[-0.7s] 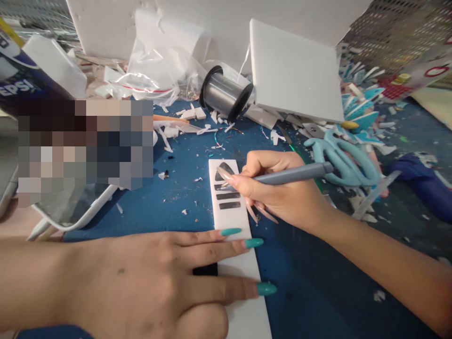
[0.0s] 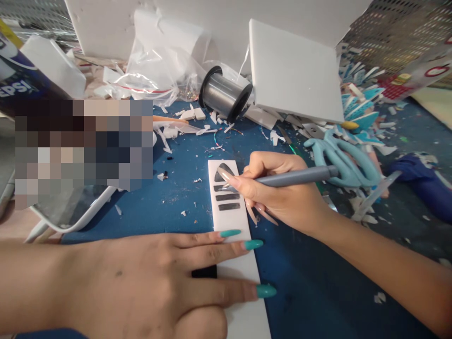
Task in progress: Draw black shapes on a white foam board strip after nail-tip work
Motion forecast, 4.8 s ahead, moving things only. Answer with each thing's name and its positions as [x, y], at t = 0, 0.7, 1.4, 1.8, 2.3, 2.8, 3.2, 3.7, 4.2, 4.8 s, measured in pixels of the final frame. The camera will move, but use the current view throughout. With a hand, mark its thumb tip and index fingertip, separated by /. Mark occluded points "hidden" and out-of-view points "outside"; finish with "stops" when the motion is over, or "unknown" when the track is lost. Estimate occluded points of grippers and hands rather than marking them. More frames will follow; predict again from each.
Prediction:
gray marker pen: [281, 179] [284, 180] [298, 177] [316, 173] [298, 205] [294, 207] [293, 208] [295, 208] stops
left hand: outside/[201, 319] outside/[199, 319] outside/[200, 320] outside/[199, 321] outside/[202, 322] outside/[206, 322] outside/[202, 321] outside/[195, 328] outside/[212, 321] outside/[195, 320]
right hand: [228, 179]/[262, 192] [231, 179]/[263, 193] [238, 177]/[281, 189] [255, 160]/[288, 188] [236, 197]/[274, 226] [233, 200]/[274, 224] [232, 200]/[273, 224] [234, 200]/[272, 225] [234, 202]/[283, 221] [233, 205]/[285, 220]

